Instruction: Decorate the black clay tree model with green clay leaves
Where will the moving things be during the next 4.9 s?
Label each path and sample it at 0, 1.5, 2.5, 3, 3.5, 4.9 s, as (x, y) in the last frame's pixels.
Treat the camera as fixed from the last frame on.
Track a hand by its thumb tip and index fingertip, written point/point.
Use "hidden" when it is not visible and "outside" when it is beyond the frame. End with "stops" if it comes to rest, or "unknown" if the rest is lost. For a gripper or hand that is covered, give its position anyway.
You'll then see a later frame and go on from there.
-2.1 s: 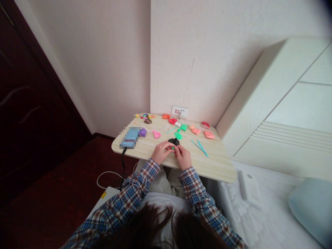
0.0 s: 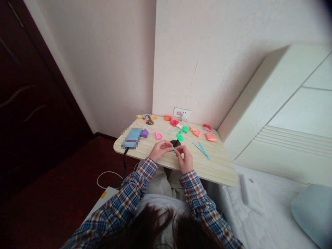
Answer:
right hand: (176, 150)/(175, 149) (175, 150)/(174, 156) (174, 150)/(173, 155) (178, 149)/(176, 151) (173, 149)/(174, 155) (174, 149)/(175, 158)

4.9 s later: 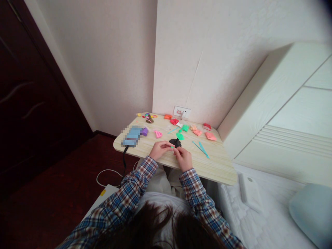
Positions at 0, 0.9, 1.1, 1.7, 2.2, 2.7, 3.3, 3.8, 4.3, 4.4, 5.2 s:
right hand: (174, 148)/(175, 156) (173, 149)/(173, 156) (174, 148)/(174, 155) (175, 148)/(174, 150) (175, 148)/(174, 153) (177, 147)/(175, 152) (174, 150)/(177, 146) (176, 150)/(173, 145) stops

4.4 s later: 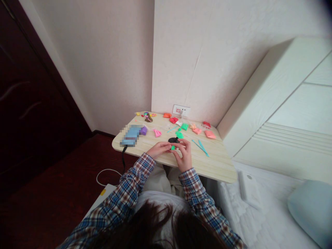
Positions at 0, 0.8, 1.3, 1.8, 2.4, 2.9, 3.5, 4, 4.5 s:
small green clay piece: (173, 148) (172, 149) (174, 147) (175, 153) stops
light blue plastic clay knife: (202, 147) (202, 147) (202, 147) (202, 147) (198, 144) (197, 146) (180, 152) stops
left hand: (173, 147)/(176, 147) (172, 148)/(174, 147) (173, 146)/(173, 145) (176, 154)/(177, 152) stops
right hand: (173, 150)/(171, 145) (172, 151)/(170, 145) (175, 148)/(174, 148) (204, 147)/(205, 148) (204, 147)/(204, 148) (200, 147)/(201, 150) (183, 153)/(183, 154) stops

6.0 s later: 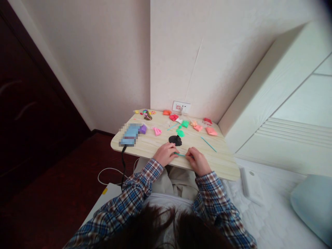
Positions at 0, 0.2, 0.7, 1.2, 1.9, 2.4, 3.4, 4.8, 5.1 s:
small green clay piece: (176, 154) (177, 154) (176, 154) (174, 150) (170, 143) (173, 144) (174, 149) stops
light blue plastic clay knife: (182, 156) (183, 155) (181, 154) (177, 150) (198, 147) (197, 145) (200, 146) stops
left hand: (178, 155)/(180, 154) (178, 154)/(180, 153) (175, 151)/(177, 152) (173, 150)/(175, 149) (169, 145)/(171, 142) (172, 146)/(173, 144) (175, 149)/(177, 147) (175, 146)/(174, 147) (175, 146)/(174, 146)
right hand: (188, 156)/(187, 158) (189, 156)/(187, 157) (188, 155)/(187, 156) (174, 154)/(176, 152) (198, 149)/(198, 149) (203, 148)/(200, 143) (176, 146)/(176, 152) (174, 147)/(173, 149) (175, 147)/(173, 149)

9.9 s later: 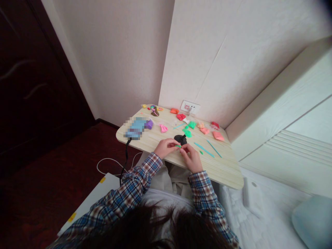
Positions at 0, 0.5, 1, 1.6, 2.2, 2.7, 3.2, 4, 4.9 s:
small green clay piece: (179, 147) (179, 146) (181, 149) (181, 147) (181, 147) (181, 149) (180, 148) (181, 149) (197, 144)
left hand: (181, 148)/(180, 147) (179, 149)/(180, 148) (180, 149)/(181, 146) (180, 148)/(181, 147) (181, 148)/(182, 147) (181, 149)/(181, 148) (181, 148)/(180, 148) (183, 151)/(180, 149) (195, 143)/(193, 140)
right hand: (180, 149)/(180, 152) (180, 149)/(179, 152) (183, 148)/(182, 154) (180, 150)/(180, 153) (180, 151)/(180, 154) (180, 150)/(179, 154) (179, 150)/(179, 153) (179, 151)/(180, 154) (197, 147)/(197, 144)

